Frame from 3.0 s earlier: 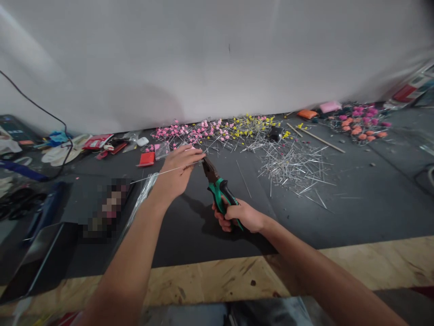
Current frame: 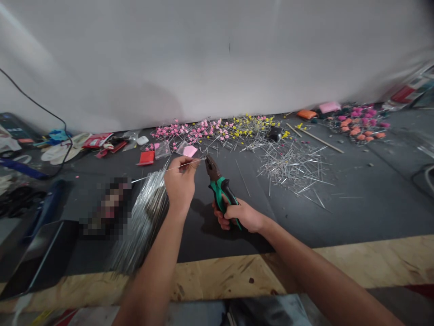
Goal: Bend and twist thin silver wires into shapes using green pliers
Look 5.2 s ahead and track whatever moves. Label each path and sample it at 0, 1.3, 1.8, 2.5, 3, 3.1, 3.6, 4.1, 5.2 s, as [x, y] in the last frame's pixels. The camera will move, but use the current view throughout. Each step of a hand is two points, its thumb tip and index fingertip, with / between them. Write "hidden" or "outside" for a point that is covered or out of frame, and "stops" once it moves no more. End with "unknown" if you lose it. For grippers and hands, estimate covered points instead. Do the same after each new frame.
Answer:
thin silver wire: [169, 169] [172, 171] [170, 170] [170, 171] [169, 173] [169, 172] [175, 172] [184, 185] [180, 184]
left hand: [199, 161]/[196, 159] [219, 165]/[214, 157] [203, 166]/[206, 157] [203, 160]/[207, 158] [203, 159]/[203, 160] [204, 160]/[206, 159] [210, 161]/[212, 153] [213, 165]/[208, 160] [208, 162]/[203, 149]

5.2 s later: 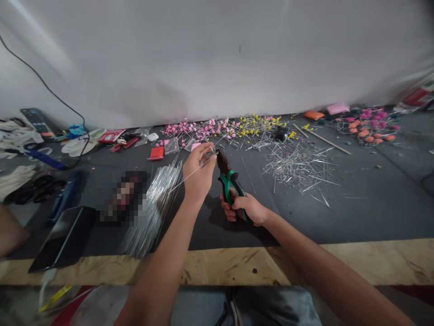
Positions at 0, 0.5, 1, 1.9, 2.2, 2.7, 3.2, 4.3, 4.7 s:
thin silver wire: [190, 176] [192, 171] [199, 173] [190, 168] [190, 164] [189, 162] [188, 160] [190, 158] [192, 155]
left hand: [217, 156]/[212, 144] [219, 155]/[220, 142] [228, 157]/[226, 158] [213, 153]/[218, 153] [213, 152]/[214, 148] [214, 150]/[214, 147] [219, 151]/[222, 149] [221, 148]/[213, 141] [223, 147]/[212, 146]

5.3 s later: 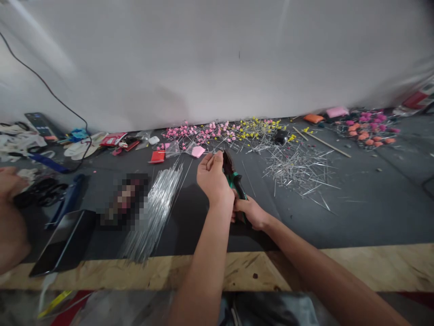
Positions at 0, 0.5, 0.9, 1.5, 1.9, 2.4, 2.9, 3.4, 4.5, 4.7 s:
green and black pliers: [236, 184] [237, 184] [238, 185] [238, 185] [239, 188] [234, 185] [233, 185] [228, 186] stops
thin silver wire: [194, 160] [194, 159] [194, 158] [190, 161] [193, 164] [192, 164] [192, 164] [187, 168] stops
left hand: [221, 152]/[212, 155] [222, 152]/[212, 155] [223, 151]/[214, 148] [223, 153]/[223, 148] [230, 147]/[226, 153] [226, 159]/[222, 152] [223, 162]/[220, 153] [212, 163]/[215, 157] [206, 158]/[214, 158] [207, 158]/[214, 157]
right hand: [232, 211]/[236, 211] [232, 210]/[236, 212] [232, 212]/[237, 213] [232, 212]/[234, 213] [232, 212]/[235, 211] [233, 210]/[226, 198] [233, 211]/[225, 200] [232, 213]/[223, 203] stops

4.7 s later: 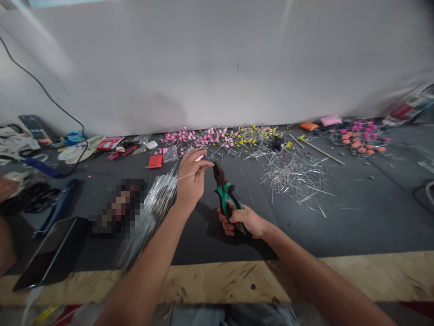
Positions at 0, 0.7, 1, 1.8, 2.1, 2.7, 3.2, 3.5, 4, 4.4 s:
thin silver wire: [186, 176] [187, 175] [186, 177] [187, 172] [188, 171] [200, 185] [197, 180] [194, 179] [192, 176] [190, 169]
left hand: [206, 165]/[213, 165] [208, 169]/[208, 166] [207, 169]/[208, 162] [213, 169]/[209, 156] [216, 166]/[213, 155] [225, 163]/[225, 167] [223, 172]/[222, 162] [214, 166]/[219, 163] [215, 163]/[217, 162] [219, 163]/[218, 161]

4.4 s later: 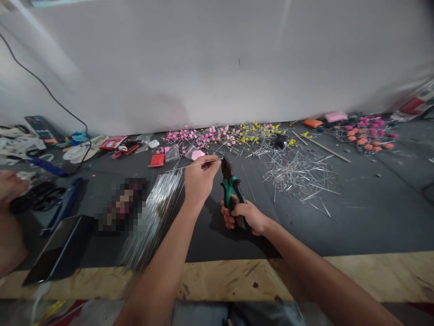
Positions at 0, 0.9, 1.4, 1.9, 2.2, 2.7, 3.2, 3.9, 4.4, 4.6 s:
thin silver wire: [191, 167] [197, 174] [198, 178] [198, 175] [198, 175] [195, 174] [196, 175] [192, 165] stops
left hand: [220, 161]/[219, 158] [222, 156]/[217, 148] [223, 152]/[222, 154] [229, 160]/[220, 159] [224, 165]/[221, 160] [213, 164]/[219, 159] [215, 160]/[220, 160] [217, 160]/[222, 157] [217, 161]/[219, 156] [221, 159]/[220, 156]

